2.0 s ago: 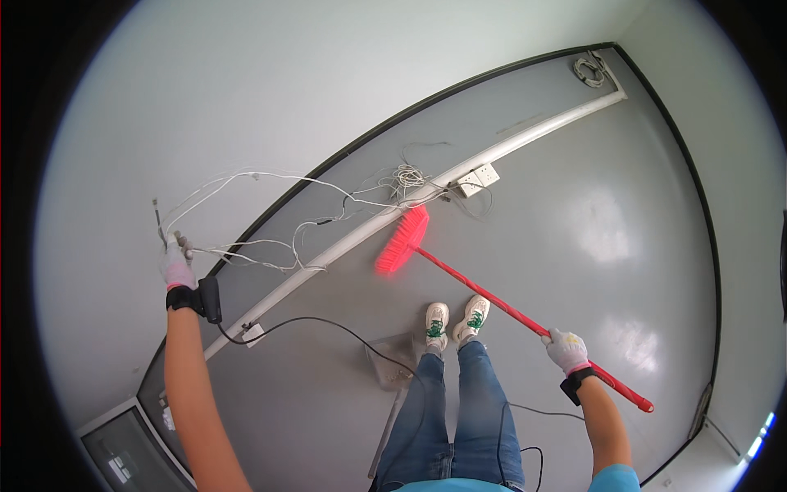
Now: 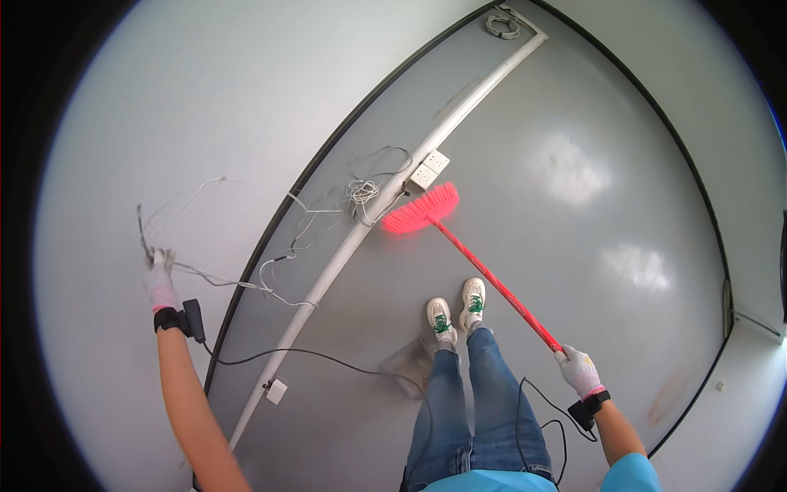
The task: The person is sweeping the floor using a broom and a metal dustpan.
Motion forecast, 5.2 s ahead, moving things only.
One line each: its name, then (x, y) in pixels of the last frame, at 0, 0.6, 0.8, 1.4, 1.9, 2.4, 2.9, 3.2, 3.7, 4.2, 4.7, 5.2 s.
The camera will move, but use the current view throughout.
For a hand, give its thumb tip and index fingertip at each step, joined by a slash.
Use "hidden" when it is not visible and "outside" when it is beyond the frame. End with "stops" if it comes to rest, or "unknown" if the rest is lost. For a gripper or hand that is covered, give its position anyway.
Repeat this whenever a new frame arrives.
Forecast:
red broom: (483, 271) (497, 307) (486, 300) (539, 315) (542, 286) (573, 200) (550, 187) (562, 183) (563, 193) (585, 171) (571, 237) (565, 246)
tangled bunch of white cables: (289, 231) (341, 214) stops
left hand: (156, 252)/(153, 247) (303, 342)/(292, 320) (320, 390)/(310, 377) (343, 401)/(333, 389) (406, 401)/(394, 390) (429, 399)/(418, 390) (425, 422)/(413, 414) (433, 415)/(421, 405) (432, 406)/(421, 396) (425, 401)/(414, 390) (431, 414)/(420, 406) (424, 410)/(415, 399)
right hand: (559, 353)/(562, 351) (552, 387)/(555, 386) (546, 377)/(551, 373) (597, 370)/(600, 363) (594, 344)/(595, 341) (618, 286)/(618, 277) (602, 256)/(601, 246) (635, 243)/(631, 229) (628, 249)/(625, 236) (631, 241)/(628, 234) (596, 297)/(595, 289) (590, 306)/(591, 294)

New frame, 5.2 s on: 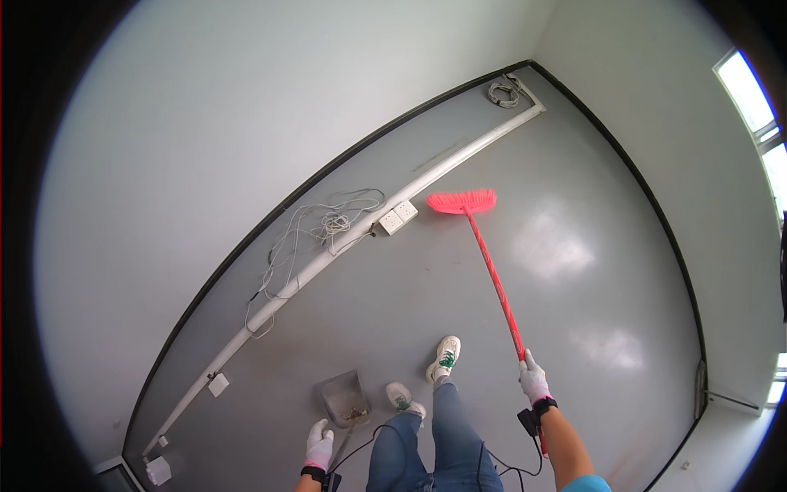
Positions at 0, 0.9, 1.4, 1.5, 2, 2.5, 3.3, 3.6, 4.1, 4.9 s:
red broom: (503, 300) (462, 314) (504, 353) (518, 347) (486, 387) (450, 339) (417, 349) (466, 366) (501, 341) (484, 415)
long-handled metal dustpan: (343, 399) (343, 399) (343, 399) (343, 399) (343, 399) (343, 399) (343, 399) (343, 399) (345, 402) (369, 387)
left hand: (328, 433)/(322, 420) (339, 437)/(335, 426) (355, 434)/(351, 422) (356, 433)/(352, 420) (355, 433)/(353, 423) (348, 437)/(346, 427) (377, 454)/(374, 445) (384, 462)/(381, 455) (321, 481)/(309, 482) (337, 452)/(335, 449)
right hand: (522, 365)/(527, 354) (495, 394)/(501, 383) (528, 436)/(533, 423) (530, 413)/(534, 401) (503, 461)/(507, 450) (501, 420)/(504, 405) (498, 410)/(498, 394) (546, 414)/(545, 399) (569, 407)/(568, 394) (508, 473)/(513, 458)

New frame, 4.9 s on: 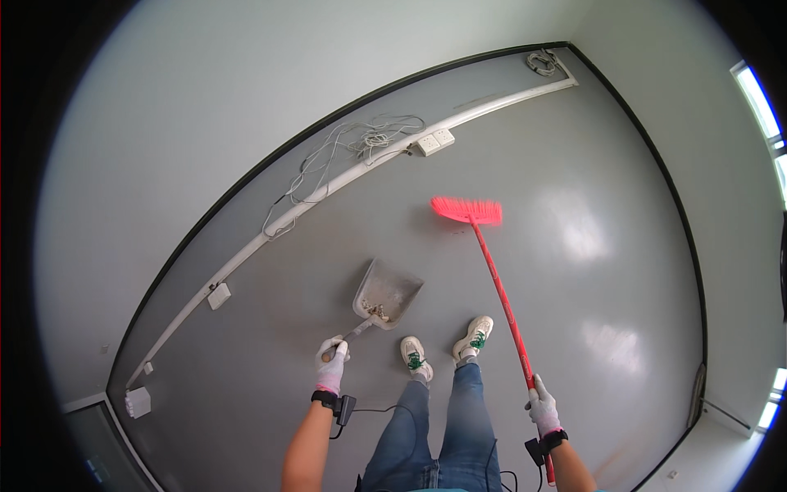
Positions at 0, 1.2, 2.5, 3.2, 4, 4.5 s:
red broom: (510, 320) (472, 334) (483, 354) (441, 410) (440, 393) (450, 403)
long-handled metal dustpan: (385, 295) (399, 288) (394, 300) (393, 318) (377, 318) (376, 322)
left hand: (344, 343)/(342, 340) (366, 323)/(363, 322) (358, 338)/(354, 335) (358, 337)/(356, 337) (328, 347)/(326, 346) (330, 362)/(328, 358)
right hand: (532, 391)/(536, 377) (499, 409)/(504, 394) (505, 434)/(510, 417) outside/(488, 485) (463, 462)/(468, 448) (464, 486)/(472, 470)

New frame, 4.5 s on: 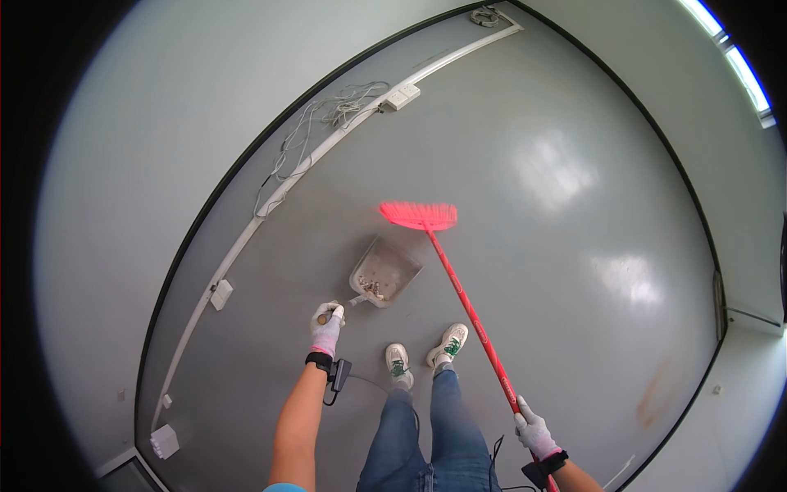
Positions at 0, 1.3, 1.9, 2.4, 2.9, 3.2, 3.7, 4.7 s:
red broom: (477, 323) (421, 377) (473, 383) (414, 401) (425, 390) (393, 418) (422, 445) (390, 446)
long-handled metal dustpan: (382, 273) (355, 312) (375, 321) (379, 328) (373, 340) (363, 348) (362, 343) (373, 362)
left hand: (341, 306)/(338, 303) (321, 335)/(319, 334) (326, 356)/(325, 354) (332, 352)/(331, 347) (323, 344)/(322, 343) (326, 344)/(324, 343) (282, 389)/(281, 381) (312, 367)/(320, 362)
right hand: (517, 415)/(520, 396) (457, 444)/(461, 427) (480, 452)/(487, 436) outside/(453, 481) (428, 442)/(437, 428) (417, 490)/(420, 475) outside outside/(372, 491)

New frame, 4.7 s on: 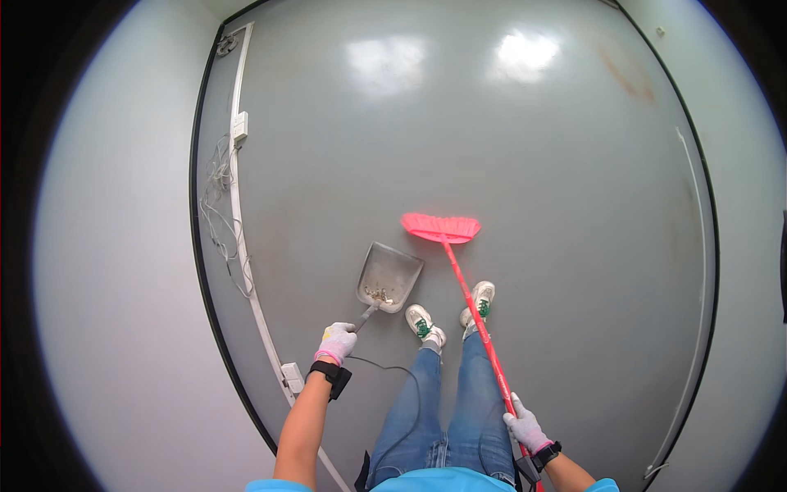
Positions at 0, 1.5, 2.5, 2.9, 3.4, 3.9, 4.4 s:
red broom: (483, 332) (388, 276) (374, 286) (410, 304) (431, 321) (489, 267) (501, 284)
long-handled metal dustpan: (387, 278) (354, 313) (351, 320) (352, 327) (354, 328) (371, 288) (368, 288)
left hand: (346, 335)/(351, 325) (352, 385)/(346, 375) (360, 385)/(357, 379) (365, 383)/(360, 378) (377, 390)/(369, 382) (407, 391)/(394, 386) (393, 361)/(394, 366)
right hand: (507, 415)/(516, 392) (465, 327)/(457, 301) (466, 307)/(453, 291) (469, 318)/(455, 301) (539, 348)/(529, 326) (555, 330)/(551, 309) (557, 366)/(562, 364)

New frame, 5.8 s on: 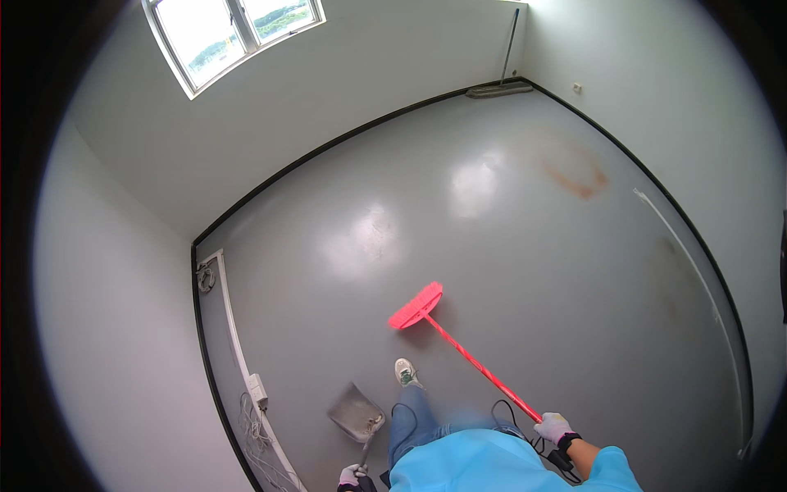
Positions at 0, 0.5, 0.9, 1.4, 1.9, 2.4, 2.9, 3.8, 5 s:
red broom: (476, 363) (438, 246) (480, 167) (497, 146) (443, 176) (393, 155) (425, 142) (436, 177) (410, 155)
long-handled metal dustpan: (357, 413) (349, 290) (388, 208) (392, 164) (385, 165) (373, 171) (373, 173) (377, 172) (367, 172)
left hand: (359, 462)/(363, 463) (338, 336)/(339, 337) (353, 238)/(353, 241) (354, 177)/(355, 182) (355, 177)/(359, 180) (349, 182)/(352, 184) (345, 189)/(347, 191) (350, 185)/(352, 186) (344, 188)/(346, 191)
right hand: (540, 422)/(545, 420) (489, 307)/(496, 313) (496, 207)/(500, 213) (498, 171)/(506, 175) (443, 208)/(456, 205) (427, 155)/(439, 171) (438, 174)/(449, 173) (418, 206)/(444, 212) (431, 183)/(440, 180)

